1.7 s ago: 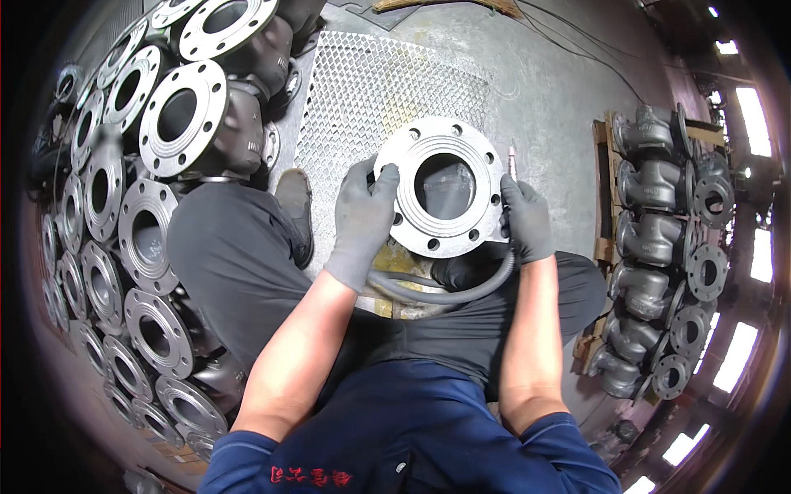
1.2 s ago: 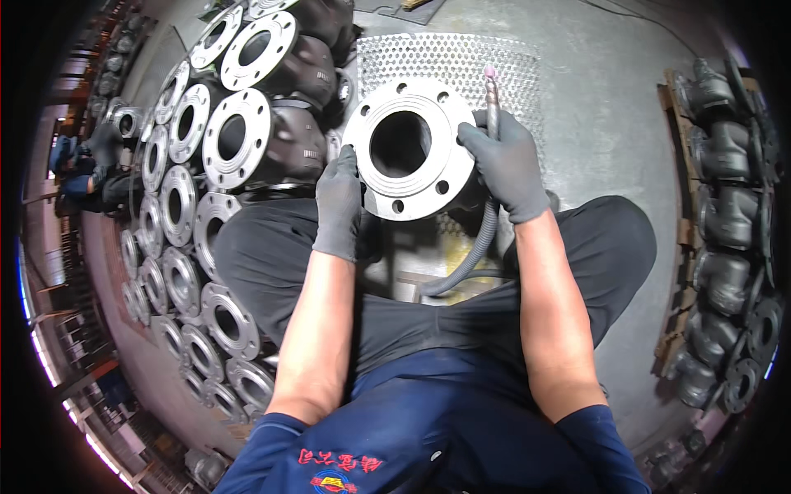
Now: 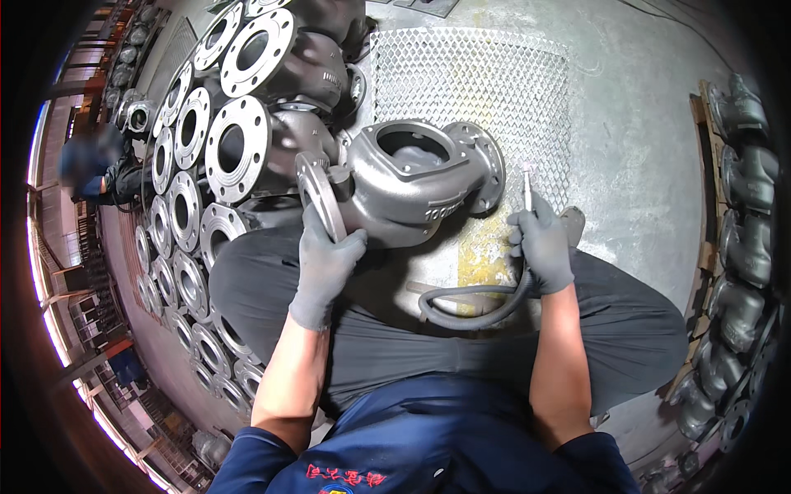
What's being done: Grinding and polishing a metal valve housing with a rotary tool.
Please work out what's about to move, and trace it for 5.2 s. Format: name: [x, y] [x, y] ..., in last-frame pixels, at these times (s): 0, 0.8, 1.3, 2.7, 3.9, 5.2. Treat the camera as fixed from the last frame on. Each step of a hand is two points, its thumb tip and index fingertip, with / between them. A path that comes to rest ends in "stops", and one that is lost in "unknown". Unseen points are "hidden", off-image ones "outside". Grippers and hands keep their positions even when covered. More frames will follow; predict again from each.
flanged metal valve housing: [405, 183] [402, 180] [406, 184] [402, 167] stops
pink-tipped rotary grinder with hose: [529, 207] [531, 200] [526, 187] [470, 140] [468, 140] [477, 145]
left hand: [359, 233]/[334, 207] [375, 249]/[339, 209] [379, 259]/[341, 215] [421, 227]/[361, 179] [416, 231]/[360, 182] [406, 230]/[357, 181]
right hand: [525, 213]/[522, 191] [527, 212]/[525, 193] [526, 199]/[523, 178] [474, 149]/[453, 137] [471, 148]/[457, 141] [482, 155]/[466, 148]

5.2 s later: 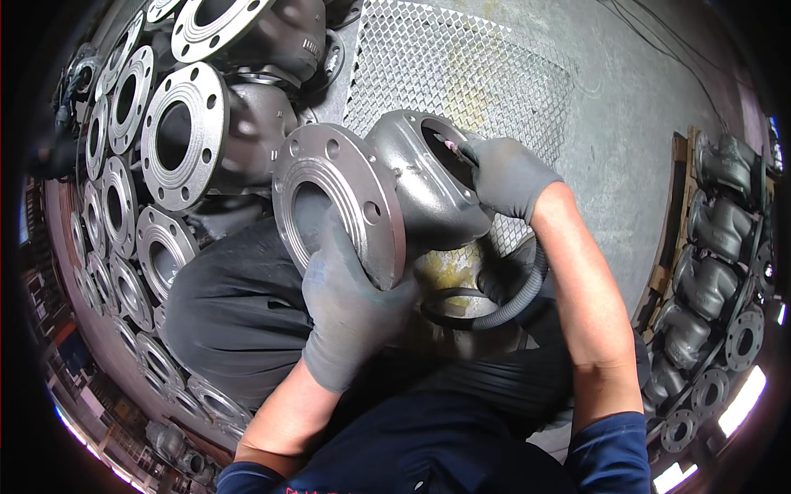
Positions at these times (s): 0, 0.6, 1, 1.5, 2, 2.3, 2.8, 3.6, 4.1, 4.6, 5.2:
flanged metal valve housing: [398, 189] [405, 202] [401, 229] [397, 227] [391, 220] [395, 215] [418, 169] [407, 203] [375, 201] [383, 189] [385, 191]
pink-tipped rotary grinder with hose: [477, 161] [525, 185] [535, 207] [532, 211] [524, 206] [527, 208] [538, 205] [529, 219] [478, 208] [469, 193] [467, 199]
left hand: [398, 264]/[342, 201] [398, 283]/[349, 222] [364, 342]/[340, 292] [357, 340]/[329, 295] [350, 335]/[320, 293] [353, 328]/[320, 287] [377, 222]/[341, 185] [356, 239]/[331, 201] [289, 242]/[281, 195] [298, 223]/[283, 159] [299, 231]/[286, 171]
right hand: [483, 175]/[462, 160] [521, 188]/[521, 151] [532, 221]/[534, 189] [533, 220]/[534, 186] [522, 216]/[522, 184] [525, 218]/[528, 187] [537, 217]/[536, 188] [529, 228]/[531, 202] [483, 211]/[469, 189] [480, 195]/[468, 192] [476, 202]/[470, 194]

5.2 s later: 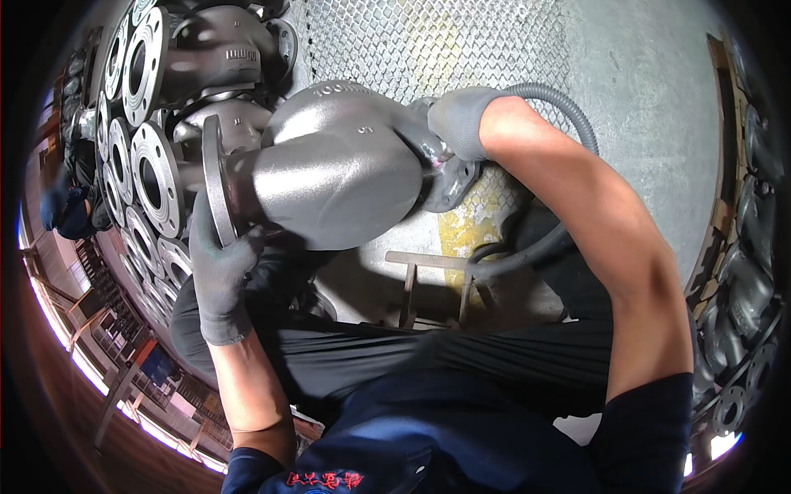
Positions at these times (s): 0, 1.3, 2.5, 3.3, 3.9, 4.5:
flanged metal valve housing: [336, 167] [334, 167] [326, 129] [320, 114] [309, 125] [307, 124]
pink-tipped rotary grinder with hose: [452, 146] [446, 127] [516, 136] [445, 109] [421, 86] [438, 106]
left hand: [252, 234]/[235, 182] [253, 232]/[231, 182] [276, 177]/[247, 145] [208, 166]/[216, 153] [215, 193]/[228, 177] [214, 186]/[234, 173]
right hand: [462, 148]/[458, 139] [466, 119]/[456, 120] [512, 149]/[508, 123] [448, 123]/[444, 91] [438, 87]/[409, 83] [446, 112]/[417, 89]

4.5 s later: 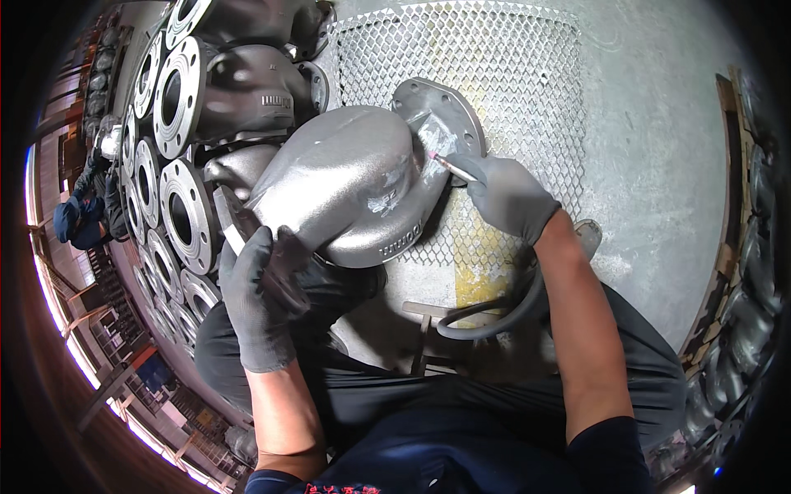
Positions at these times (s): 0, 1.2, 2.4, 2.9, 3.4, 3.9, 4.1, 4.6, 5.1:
flanged metal valve housing: [344, 185] [347, 183] [339, 185] [346, 184] [342, 191] [338, 194] [341, 194] [349, 201] [373, 249]
pink-tipped rotary grinder with hose: [465, 174] [465, 181] [466, 154] [488, 163] [457, 208] [417, 200] [433, 205] [523, 213] [431, 289]
left hand: [252, 237]/[269, 224] [248, 228]/[262, 216] [259, 220]/[267, 211] [265, 206]/[274, 198] [271, 191]/[276, 178] [242, 196]/[277, 190] [226, 203]/[276, 183] [375, 265]/[286, 217] [371, 315]/[320, 273]
right hand: [472, 180]/[446, 156] [472, 201]/[454, 168] [477, 162]/[453, 148] [501, 174]/[473, 147] [457, 227]/[455, 195] [412, 218]/[421, 185] [427, 223]/[430, 191] [514, 241]/[525, 193] [445, 316]/[434, 268]

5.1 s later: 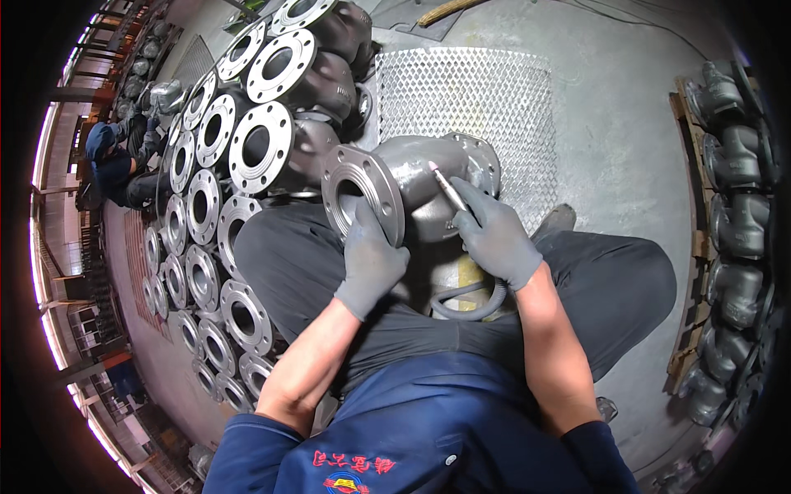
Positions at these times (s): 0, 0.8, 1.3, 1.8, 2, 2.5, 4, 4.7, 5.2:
flanged metal valve housing: [408, 185] [412, 200] [409, 160] [415, 123] [404, 121] [433, 112] [423, 185] [405, 188] [448, 189]
pink-tipped rotary grinder with hose: [452, 195] [436, 227] [511, 174] [523, 182] [513, 179] [564, 174] [582, 164] [487, 155] [500, 150]
left hand: [396, 247]/[364, 201] [402, 277]/[365, 223] [379, 175]/[349, 150] [384, 68]/[376, 77] [368, 73]/[359, 84] [483, 138]/[450, 100] [465, 238]/[452, 208] [458, 232]/[431, 198] [465, 242]/[471, 220]
right hand: [462, 215]/[454, 182] [446, 243]/[435, 212] [512, 191]/[509, 161] [524, 195]/[524, 175] [513, 193]/[514, 171] [553, 188]/[563, 163] [571, 182]/[580, 156] [468, 178]/[477, 140] [478, 174]/[489, 147]

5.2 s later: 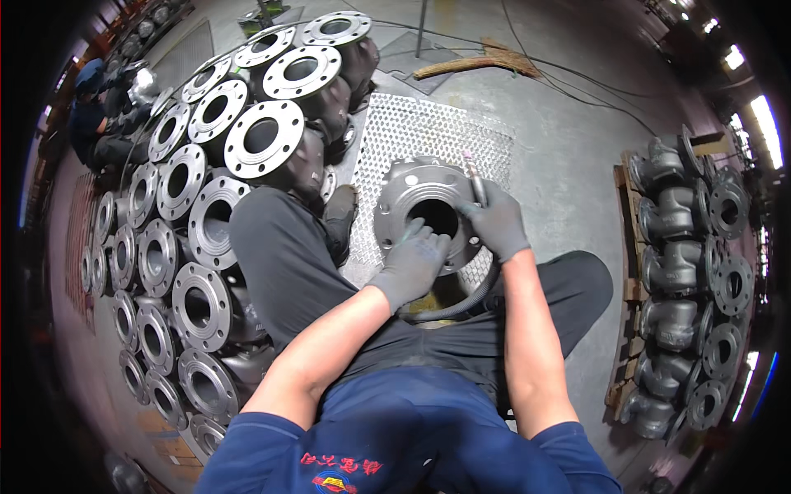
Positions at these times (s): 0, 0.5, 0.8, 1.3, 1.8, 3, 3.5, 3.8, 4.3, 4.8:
flanged metal valve housing: [428, 215] [438, 222] [445, 224] [445, 224] [454, 231] [479, 233] [477, 230] [500, 246] [498, 243] [518, 262]
pink-tipped rotary grinder with hose: [478, 188] [493, 210] [501, 217] [503, 217] [509, 223] [539, 224] [533, 225] [559, 248] [552, 232] [575, 285]
left hand: [432, 265]/[440, 245] [418, 187]/[387, 171] [422, 204]/[393, 208] [421, 203]/[392, 211] [436, 210]/[406, 222] [471, 202]/[436, 209] [462, 198]/[429, 205] [497, 219]/[463, 222] [478, 213]/[448, 225] [525, 248]/[493, 218]
right hand: [459, 203]/[469, 185] [471, 220]/[485, 213] [478, 221]/[486, 227] [479, 221]/[491, 227] [485, 231]/[493, 237] [516, 228]/[526, 232] [512, 230]/[521, 231] [536, 254]/[541, 252] [532, 241]/[540, 236] [553, 288]/[557, 288]

